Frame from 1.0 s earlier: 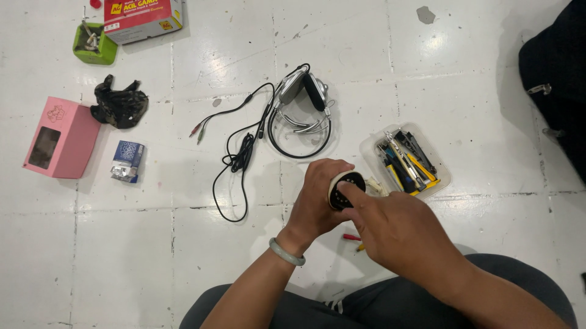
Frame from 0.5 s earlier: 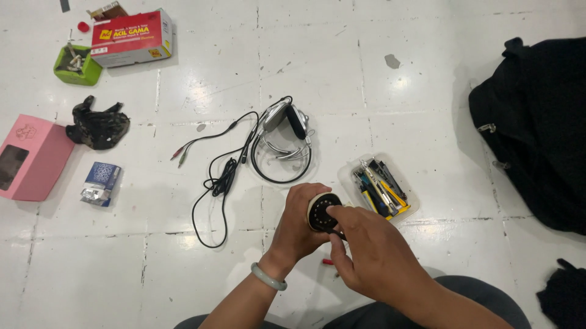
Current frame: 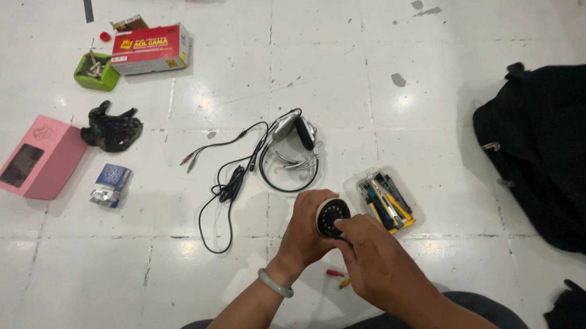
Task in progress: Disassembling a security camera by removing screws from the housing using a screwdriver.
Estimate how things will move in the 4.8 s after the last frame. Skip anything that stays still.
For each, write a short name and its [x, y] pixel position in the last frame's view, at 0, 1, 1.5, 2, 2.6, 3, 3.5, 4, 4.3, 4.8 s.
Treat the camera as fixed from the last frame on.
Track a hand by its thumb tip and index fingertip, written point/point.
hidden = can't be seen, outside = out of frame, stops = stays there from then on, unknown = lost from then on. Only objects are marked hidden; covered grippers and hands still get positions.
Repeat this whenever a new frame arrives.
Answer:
black screwdriver with pink cap: [352, 245] [364, 249] [372, 252] [362, 250] [359, 247] [357, 250] [360, 247] [361, 236] [358, 237] hidden
right hand: [339, 250]/[338, 226] [358, 253]/[355, 241] [360, 254]/[366, 246] [353, 252]/[358, 243] [348, 246]/[349, 236] [342, 248]/[342, 237] [340, 249]/[331, 247] [343, 243]/[354, 233] [352, 240]/[352, 236] [349, 233]/[349, 236]

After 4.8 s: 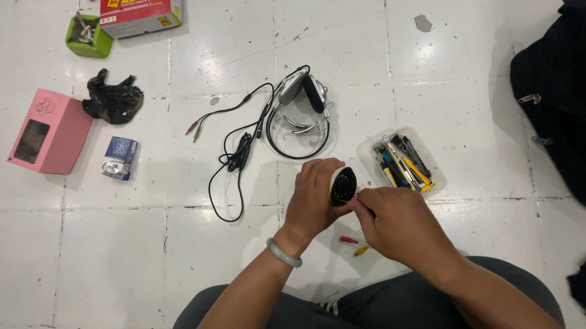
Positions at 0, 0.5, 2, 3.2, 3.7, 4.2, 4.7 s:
cream security camera with black face: [342, 186] [341, 184] [341, 184] [340, 182] [334, 185] [338, 165] [341, 162]
black screwdriver with pink cap: hidden hidden hidden hidden [372, 161] [370, 152] [363, 148]
left hand: [361, 205]/[342, 164] [357, 203]/[340, 162] [356, 207]/[342, 164] [359, 204]/[342, 161] [364, 221]/[332, 158] [338, 184]/[327, 148] [325, 168]/[321, 168]
right hand: [358, 203]/[359, 205] [355, 203]/[361, 207] [358, 200]/[347, 181] [367, 211]/[346, 197] [372, 208]/[369, 171] [339, 189]/[361, 155] [343, 181]/[364, 155]

